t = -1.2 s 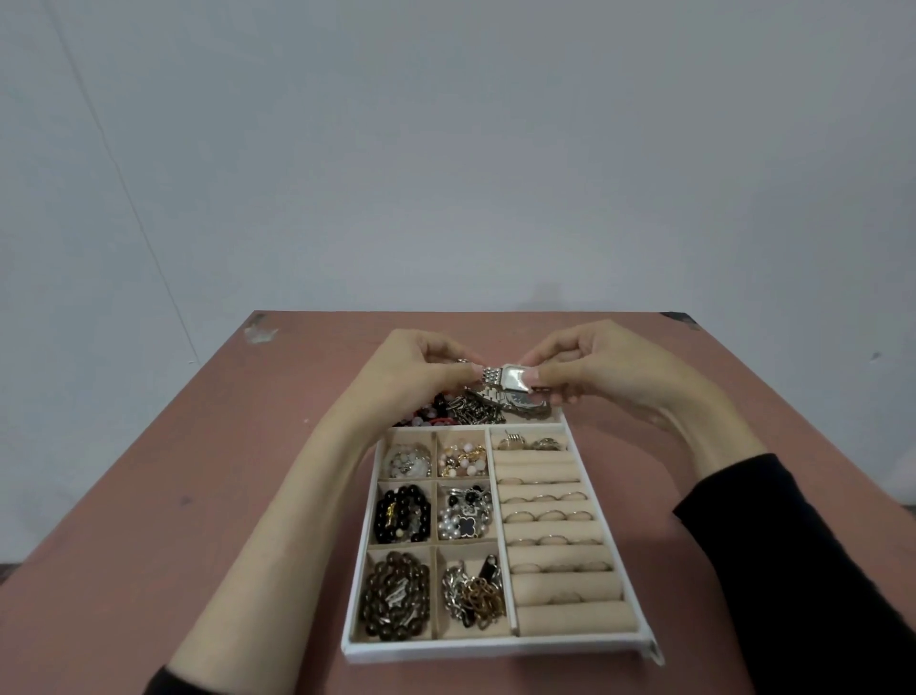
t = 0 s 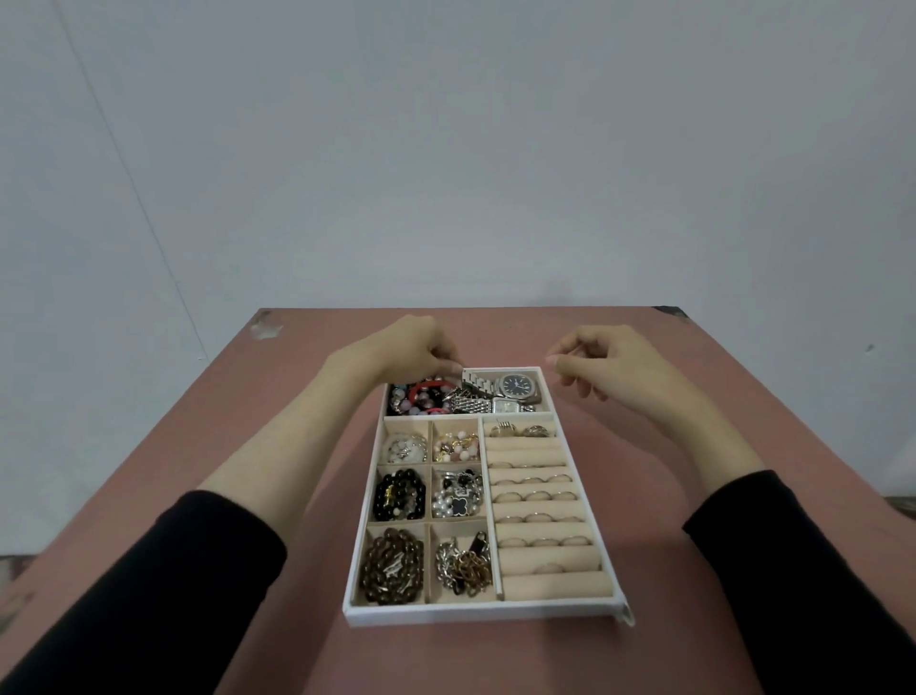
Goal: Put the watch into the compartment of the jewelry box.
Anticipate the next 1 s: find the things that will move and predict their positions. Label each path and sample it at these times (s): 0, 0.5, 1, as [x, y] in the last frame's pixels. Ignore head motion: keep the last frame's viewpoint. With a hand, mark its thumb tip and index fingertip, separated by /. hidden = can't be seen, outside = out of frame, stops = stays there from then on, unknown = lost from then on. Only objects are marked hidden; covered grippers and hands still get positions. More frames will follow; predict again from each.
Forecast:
silver rectangular-faced watch: [504, 407] [428, 383] [427, 400]
white jewelry box: [475, 479] [469, 435] [496, 445]
left hand: [463, 369]/[461, 381] [367, 386]/[380, 378] [375, 352]/[388, 361]
right hand: [549, 357]/[548, 366] [616, 353]/[618, 345] [588, 384]/[594, 352]

